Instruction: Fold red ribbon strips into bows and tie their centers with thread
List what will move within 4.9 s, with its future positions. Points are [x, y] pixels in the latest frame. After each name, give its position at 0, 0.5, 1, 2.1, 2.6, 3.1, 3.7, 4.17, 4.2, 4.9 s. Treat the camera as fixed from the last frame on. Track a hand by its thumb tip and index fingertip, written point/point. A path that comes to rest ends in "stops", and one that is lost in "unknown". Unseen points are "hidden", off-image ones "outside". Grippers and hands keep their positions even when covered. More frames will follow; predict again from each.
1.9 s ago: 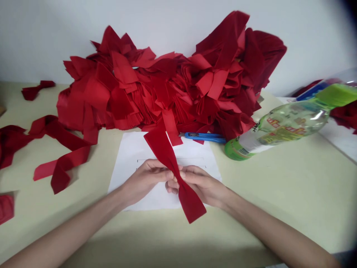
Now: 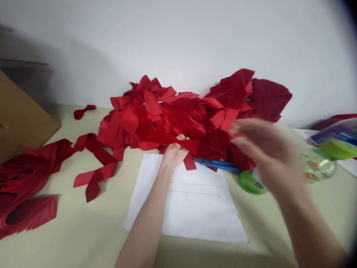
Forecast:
red ribbon bow: [176, 143] [181, 142] [183, 145] [188, 146] [182, 142] [187, 144] [179, 138] stops
left hand: [183, 140]/[178, 144] [186, 138]/[183, 140] [187, 142]/[181, 145] [188, 143]/[182, 143] [185, 140]/[182, 140] [190, 144]/[186, 143] [185, 137]/[180, 140] [184, 137]/[178, 146] [184, 137]/[179, 145] [185, 137]/[182, 141]

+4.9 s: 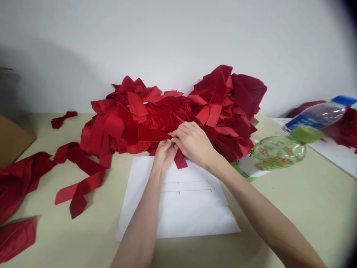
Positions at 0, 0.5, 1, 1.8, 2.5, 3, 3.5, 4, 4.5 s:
red ribbon bow: [166, 137] [163, 133] [151, 168] [152, 173] [163, 186] [162, 187] [161, 188] [165, 191] [160, 182]
green-capped plastic tea bottle: [276, 153] [276, 153] [276, 153] [276, 153] [271, 183] [263, 170] [263, 176] [267, 177] [266, 177]
left hand: [173, 136]/[170, 140] [167, 132]/[166, 133] [153, 168]/[153, 171] [152, 172]/[151, 175] [163, 184]/[166, 187] [163, 185]/[165, 188] [162, 189]/[162, 192] [165, 190]/[170, 190] [160, 181]/[164, 182]
right hand: [174, 138]/[174, 139] [208, 134]/[201, 133] [273, 187]/[269, 176] [264, 197]/[261, 198] [178, 188]/[176, 192] [176, 185]/[176, 187] [174, 182]/[175, 185] [177, 184]/[178, 188] [177, 187]/[178, 187]

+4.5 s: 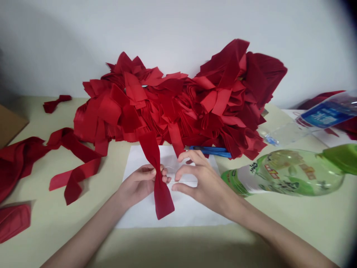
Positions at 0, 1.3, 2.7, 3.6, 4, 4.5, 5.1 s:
red ribbon bow: [158, 173] [164, 182] [168, 184] [169, 180] stops
left hand: [158, 172]/[162, 172] [164, 180]/[168, 182] [168, 185]/[173, 184] [171, 180]/[170, 180] [172, 183]/[170, 183] [174, 185]/[171, 182] [172, 180]/[171, 182]
right hand: [176, 178]/[178, 178] [173, 193]/[166, 164] [171, 185]/[172, 191] [170, 178]/[173, 185] [173, 178]/[178, 186] [176, 179]/[179, 186] [176, 177]/[179, 184]

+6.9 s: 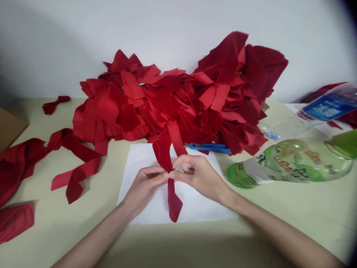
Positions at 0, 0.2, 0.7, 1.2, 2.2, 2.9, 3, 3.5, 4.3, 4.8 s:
red ribbon bow: [170, 176] [171, 176] [170, 176] [166, 171] [160, 166] [166, 180] [167, 184] [176, 221] [168, 207] [165, 202]
thin white thread: hidden hidden hidden [167, 170] [162, 166] [167, 179] [168, 184] hidden hidden hidden
left hand: [171, 173]/[169, 178] [171, 174]/[171, 178] [171, 175]/[173, 174] [166, 172]/[167, 173] [161, 169]/[159, 168] [166, 181]/[164, 173] [166, 188]/[166, 175] [178, 220]/[181, 195] [171, 203]/[165, 185] [170, 200]/[164, 180]
right hand: [169, 173]/[175, 173] [170, 172]/[177, 173] [170, 171]/[174, 173] [173, 166]/[176, 173] [173, 161]/[177, 165] [171, 169]/[174, 172] [171, 174]/[172, 175] [173, 203]/[172, 206] [173, 199]/[174, 209] [173, 195]/[171, 204]

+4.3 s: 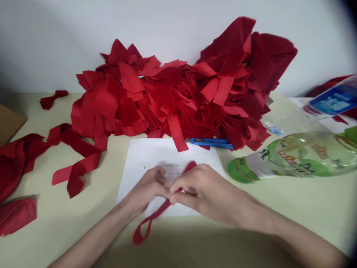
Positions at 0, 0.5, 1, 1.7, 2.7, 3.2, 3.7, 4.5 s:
red ribbon bow: [168, 201] [166, 196] [168, 182] [173, 216] [167, 177] [168, 165] stops
green-capped plastic tea bottle: [302, 156] [302, 156] [302, 156] [301, 159] [300, 170] [299, 170] [301, 171] [300, 166]
left hand: [172, 197]/[166, 180] [171, 194]/[164, 175] [167, 187]/[159, 169] [172, 219]/[171, 187] [166, 176]/[153, 163] [168, 166]/[167, 162] [170, 166]/[168, 166] [173, 168]/[171, 168]
right hand: [174, 193]/[175, 204] [174, 190]/[172, 199] [175, 188]/[175, 197] [179, 189]/[175, 198] [181, 188]/[177, 195] [175, 162]/[177, 169] [171, 164]/[171, 166] [174, 163]/[173, 168]

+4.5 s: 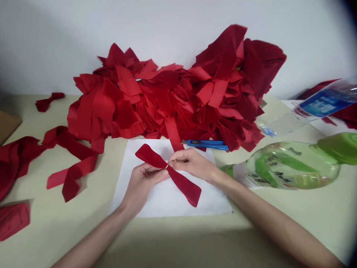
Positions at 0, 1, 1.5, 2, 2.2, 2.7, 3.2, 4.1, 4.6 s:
red ribbon bow: [167, 167] [167, 166] [162, 164] [150, 157] [143, 152] [141, 149] [143, 150] [123, 146] [126, 142]
left hand: [170, 170]/[167, 170] [167, 168]/[168, 169] [160, 161]/[160, 169] [151, 154]/[149, 159] [145, 151]/[145, 151] [143, 149]/[145, 151] [143, 148]/[146, 151] [126, 143]/[129, 141] [126, 140]/[128, 141]
right hand: [171, 165]/[169, 169] [170, 165]/[168, 167] [169, 167]/[169, 172] [175, 176]/[170, 176] [175, 171]/[172, 171] [176, 181]/[174, 187] [189, 184]/[190, 191] [194, 174]/[194, 181] [210, 207]/[216, 222]

